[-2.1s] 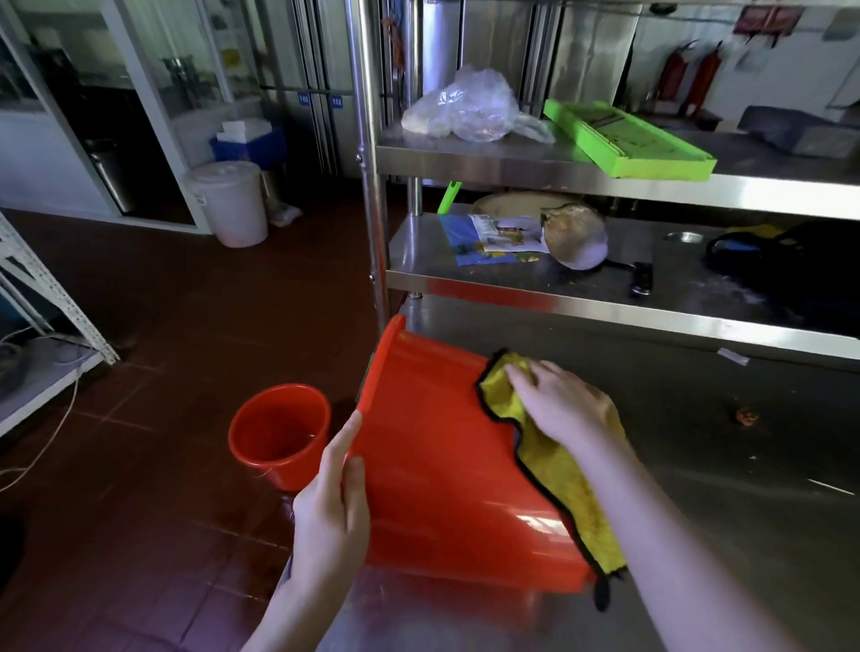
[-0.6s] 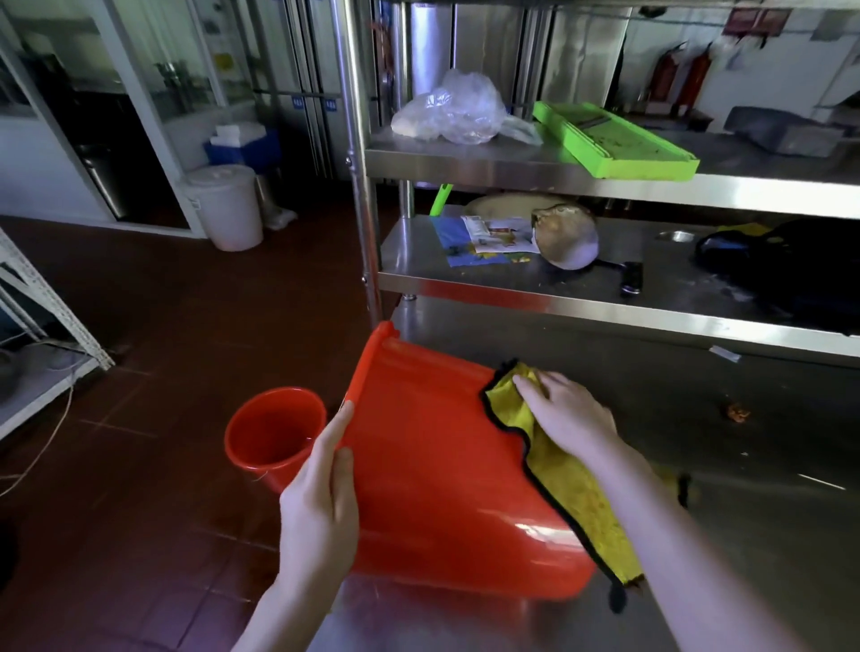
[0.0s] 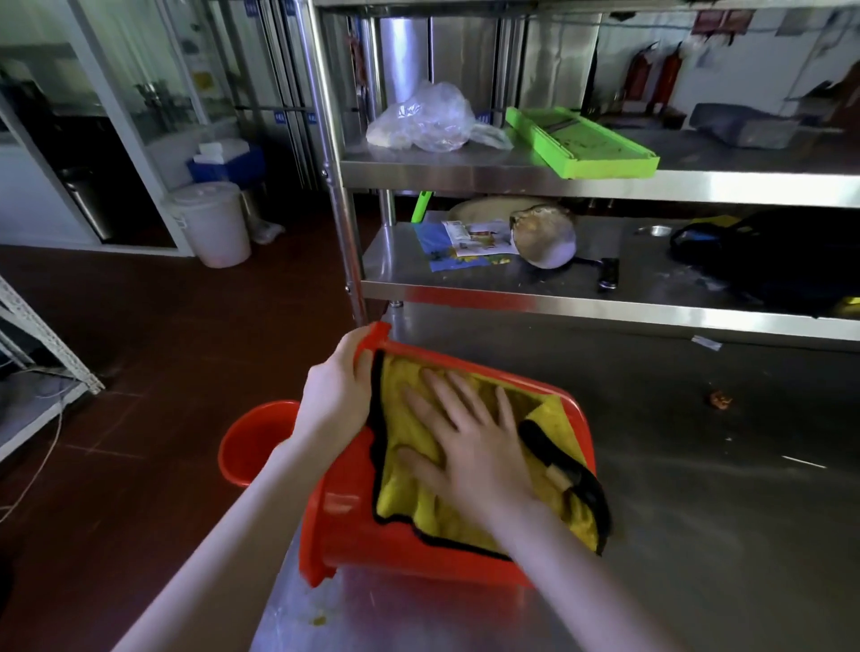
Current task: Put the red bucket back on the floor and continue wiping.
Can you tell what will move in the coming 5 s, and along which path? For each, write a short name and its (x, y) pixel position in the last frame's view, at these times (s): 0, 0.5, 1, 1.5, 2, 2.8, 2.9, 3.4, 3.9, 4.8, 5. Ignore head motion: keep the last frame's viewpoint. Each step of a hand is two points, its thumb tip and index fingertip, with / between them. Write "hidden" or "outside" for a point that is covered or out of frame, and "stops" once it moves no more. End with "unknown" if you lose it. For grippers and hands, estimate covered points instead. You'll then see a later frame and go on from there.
red plastic bucket with wire handle: (437, 464) (458, 444) (438, 456) (441, 457) (446, 446) (412, 433) (412, 423) (400, 425) (373, 390) (373, 441) (382, 435)
yellow cloth with black trim: (484, 454) (445, 444) (480, 423) (498, 461) (429, 436) (468, 443) (485, 462) (497, 466) (518, 564) (501, 571) (501, 571)
left hand: (362, 347)/(375, 324) (340, 432)/(354, 390) (331, 444)/(341, 404) (373, 355)/(357, 332) (335, 415)/(335, 380) (340, 372)/(337, 343) (347, 359)/(344, 334) (340, 349)/(341, 327) (351, 363)/(322, 283) (326, 457)/(330, 372) (225, 393)/(216, 348)
right hand: (404, 446)/(411, 389) (355, 429)/(366, 384) (388, 387)/(405, 359) (432, 455)/(446, 395) (357, 414)/(364, 370) (371, 448)/(374, 393) (402, 485)/(389, 429) (444, 453)/(463, 413) (517, 529)/(494, 479) (423, 343)/(464, 340) (449, 358)/(473, 350)

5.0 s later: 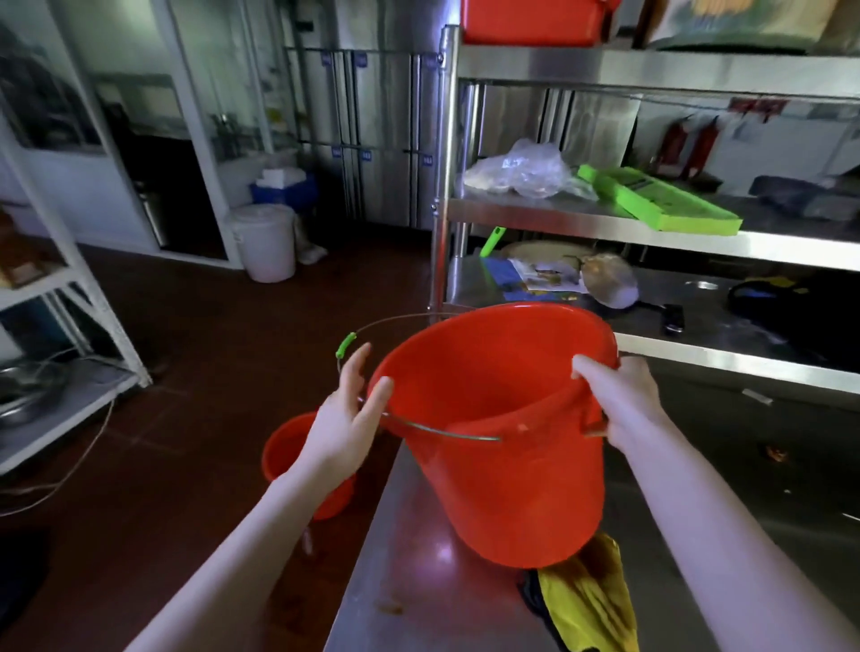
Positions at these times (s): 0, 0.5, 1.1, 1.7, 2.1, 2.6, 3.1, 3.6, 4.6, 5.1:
red plastic bucket with wire handle: (504, 430) (416, 419) (214, 440) (218, 505) (241, 548) (240, 574) (251, 559) (280, 575) (324, 583) (326, 582)
left hand: (390, 376)/(369, 341) (310, 478)/(274, 446) (104, 510)/(75, 458) (125, 551)/(117, 517) (158, 597)/(151, 578) (177, 612)/(166, 605) (190, 594)/(179, 578) (226, 611)/(218, 584) (269, 525)/(266, 511) (277, 478)/(270, 469)
right hand: (569, 370)/(582, 367) (505, 421)/(513, 394) (299, 429)/(296, 413) (288, 511)/(300, 490) (302, 550)/(315, 532) (295, 582)/(306, 566) (289, 573)/(294, 550) (304, 603)/(310, 606) (331, 523)/(333, 519) (316, 486)/(318, 476)

